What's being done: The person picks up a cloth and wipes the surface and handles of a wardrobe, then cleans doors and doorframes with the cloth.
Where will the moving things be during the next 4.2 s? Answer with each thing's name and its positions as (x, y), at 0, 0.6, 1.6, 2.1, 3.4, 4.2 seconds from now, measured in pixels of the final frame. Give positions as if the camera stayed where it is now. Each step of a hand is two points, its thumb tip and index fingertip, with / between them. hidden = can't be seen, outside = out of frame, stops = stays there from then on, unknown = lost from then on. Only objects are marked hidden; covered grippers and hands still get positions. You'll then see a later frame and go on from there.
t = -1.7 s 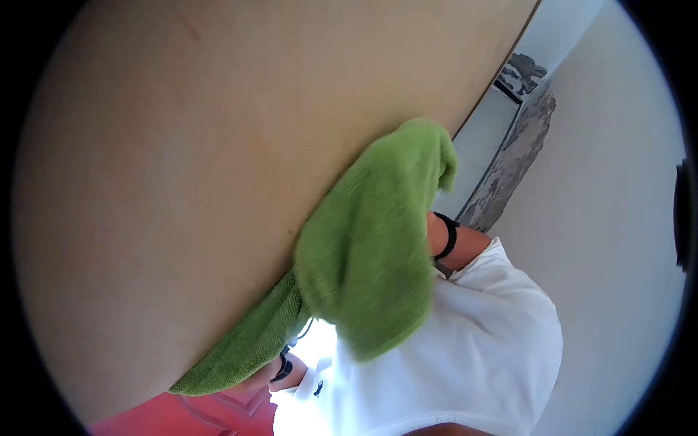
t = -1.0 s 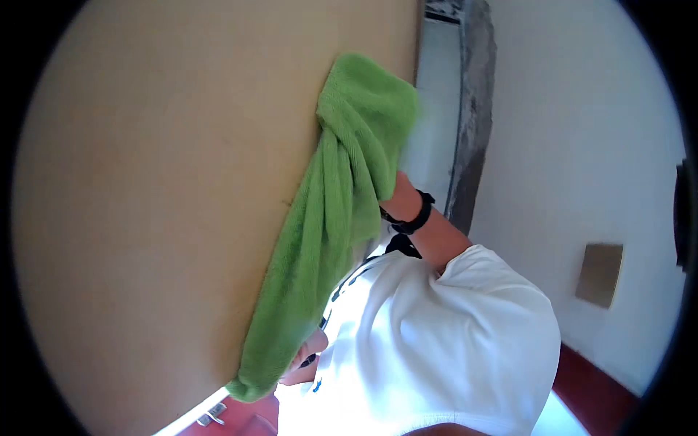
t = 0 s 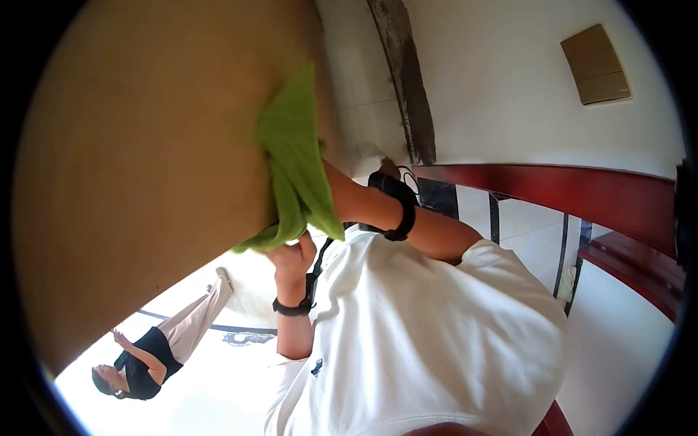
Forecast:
green cleaning cloth: (294, 174) (321, 171) (607, 213) (539, 205) (658, 225) (546, 231)
left hand: (303, 220)/(272, 202) (346, 192)/(299, 175) (588, 265)/(618, 257) (539, 227)/(552, 225) (630, 259)/(653, 276) (535, 227)/(539, 240)
right hand: (285, 210)/(268, 160) (323, 204)/(307, 172) (543, 228)/(568, 223) (511, 209)/(534, 207) (565, 214)/(586, 230) (510, 205)/(539, 206)

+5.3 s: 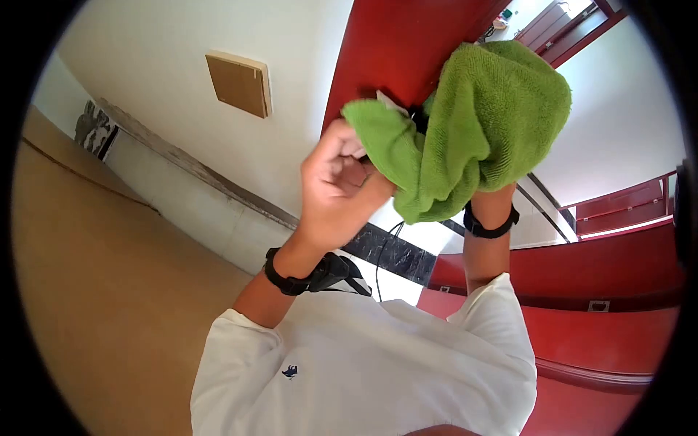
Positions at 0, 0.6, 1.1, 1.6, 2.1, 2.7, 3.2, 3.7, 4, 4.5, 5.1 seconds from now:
green cleaning cloth: (464, 131) (360, 190) (372, 185) (326, 177) (350, 201) (395, 136) (373, 155) (395, 67) (360, 91) (359, 94) (360, 108)
left hand: (398, 174)/(389, 123) (337, 202)/(324, 180) (343, 202)/(341, 188) (311, 198)/(309, 184) (342, 223)/(338, 205) (395, 183)/(393, 153) (379, 178)/(373, 162) (366, 53)/(373, 14) (360, 104)/(368, 83) (353, 116)/(355, 104) (369, 129)/(350, 122)
right hand: (448, 133)/(466, 105) (356, 188)/(358, 172) (360, 180)/(361, 163) (322, 192)/(315, 167) (349, 210)/(341, 193) (376, 156)/(376, 133) (370, 168)/(361, 150) (369, 64)/(368, 40) (353, 106)/(348, 87) (354, 94)/(352, 87) (356, 108)/(350, 99)

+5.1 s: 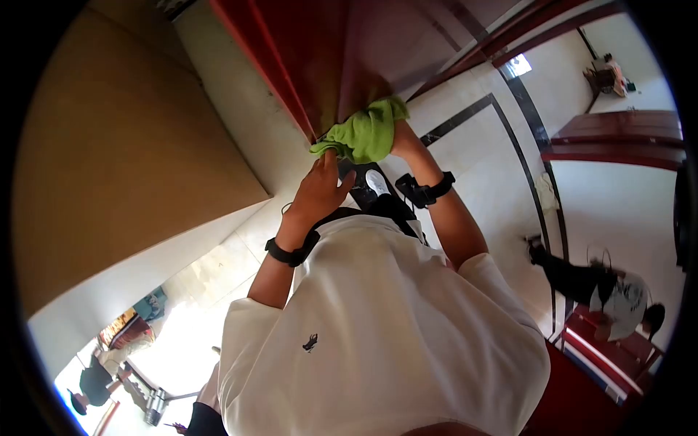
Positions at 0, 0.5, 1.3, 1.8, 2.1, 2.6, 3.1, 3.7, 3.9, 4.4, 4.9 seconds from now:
green cleaning cloth: (363, 133) (417, 81) (343, 74) (371, 102) (401, 99) (408, 102) (358, 133) (345, 135) (319, 104) (374, 135) (357, 129)
left hand: (351, 173)/(335, 149) (410, 130)/(393, 98) (365, 92)/(362, 77) (386, 118)/(374, 98) (404, 114)/(400, 93) (398, 136)/(393, 116) (336, 156)/(326, 139) (334, 157)/(326, 141) (350, 164)/(327, 146) (352, 194)/(313, 169) (330, 147)/(314, 131)
right hand: (360, 128)/(360, 110) (461, 74)/(445, 41) (439, 100)/(420, 82) (448, 103)/(441, 71) (442, 99)/(436, 71) (423, 76)/(425, 61) (377, 106)/(372, 102) (373, 103)/(371, 79) (409, 39)/outside (418, 81)/(437, 34) (420, 75)/(415, 62)

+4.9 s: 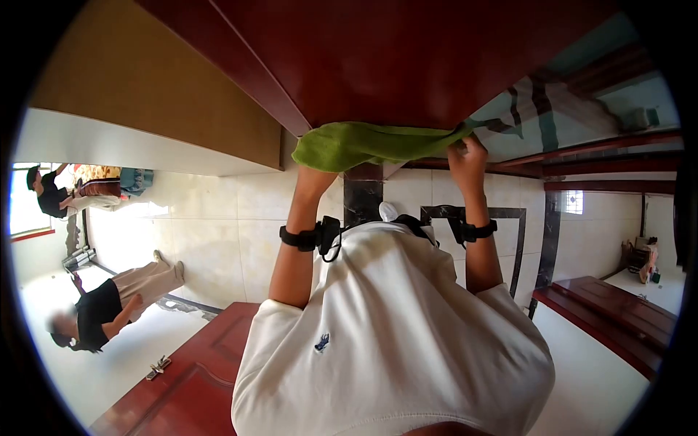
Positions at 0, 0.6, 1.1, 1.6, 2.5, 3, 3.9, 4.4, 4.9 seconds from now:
green cleaning cloth: (371, 144) (415, 126) (389, 102) (371, 117) (393, 79) (363, 117) (342, 60) (331, 103) (400, 131)
left hand: (341, 143)/(338, 123) (428, 144)/(434, 113) (390, 119)/(383, 89) (411, 135)/(414, 101) (335, 125)/(337, 108) (341, 133)/(345, 119) (327, 106)/(332, 89) (354, 121)/(346, 99) (429, 147)/(421, 110)
right hand: (449, 136)/(453, 123) (470, 112)/(474, 93) (427, 105)/(437, 79) (425, 146)/(431, 122) (391, 100)/(389, 89) (371, 128)/(369, 110) (343, 62)/(349, 38) (401, 98)/(409, 91) (417, 139)/(430, 129)

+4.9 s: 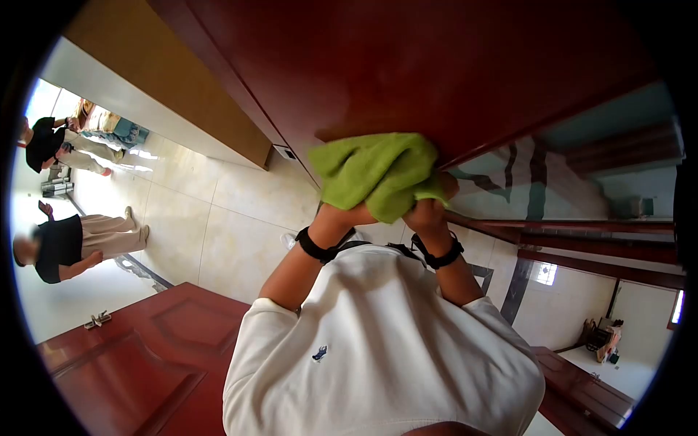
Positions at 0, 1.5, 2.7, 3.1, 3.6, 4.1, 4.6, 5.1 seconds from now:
green cleaning cloth: (376, 172) (343, 122) (367, 160) (360, 174) (387, 151) (391, 138) (321, 83) (296, 107)
left hand: (401, 196)/(402, 158) (386, 153)/(390, 117) (387, 168)/(382, 142) (366, 174)/(357, 149) (412, 185)/(418, 145) (391, 187)/(413, 154) (265, 136)/(275, 110) (277, 173)/(287, 148)
right hand: (392, 185)/(406, 178) (419, 198)/(426, 184) (394, 188)/(411, 166) (407, 194)/(413, 177) (392, 204)/(403, 180) (367, 190)/(383, 162) (318, 77)/(319, 40) (305, 98)/(287, 77)

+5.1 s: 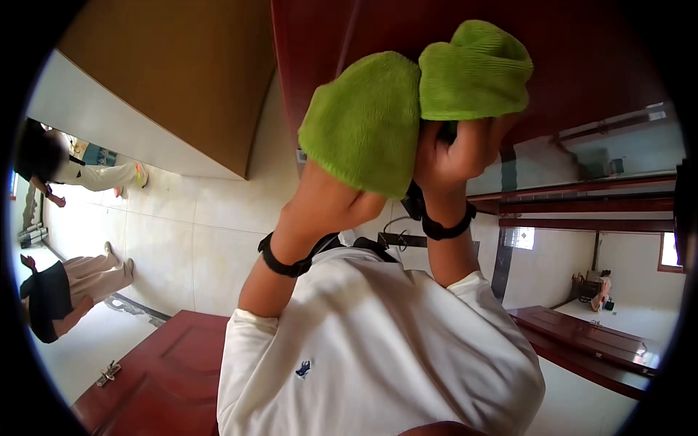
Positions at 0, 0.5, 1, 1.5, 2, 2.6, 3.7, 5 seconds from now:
green cleaning cloth: (406, 104) (344, 130) (335, 137) (387, 146) (360, 136) (300, 168) (155, 128) (114, 125)
left hand: (370, 167)/(388, 141) (326, 147)/(325, 126) (331, 144)/(321, 123) (379, 170)/(385, 147) (335, 155)/(333, 135) (281, 185)/(279, 156) (154, 127)/(153, 117) (125, 142)/(117, 129)
right hand: (416, 97)/(413, 76) (357, 133)/(347, 124) (351, 144)/(344, 133) (411, 148)/(420, 133) (377, 138)/(379, 125) (328, 150)/(326, 131) (168, 155)/(168, 143) (101, 141)/(101, 129)

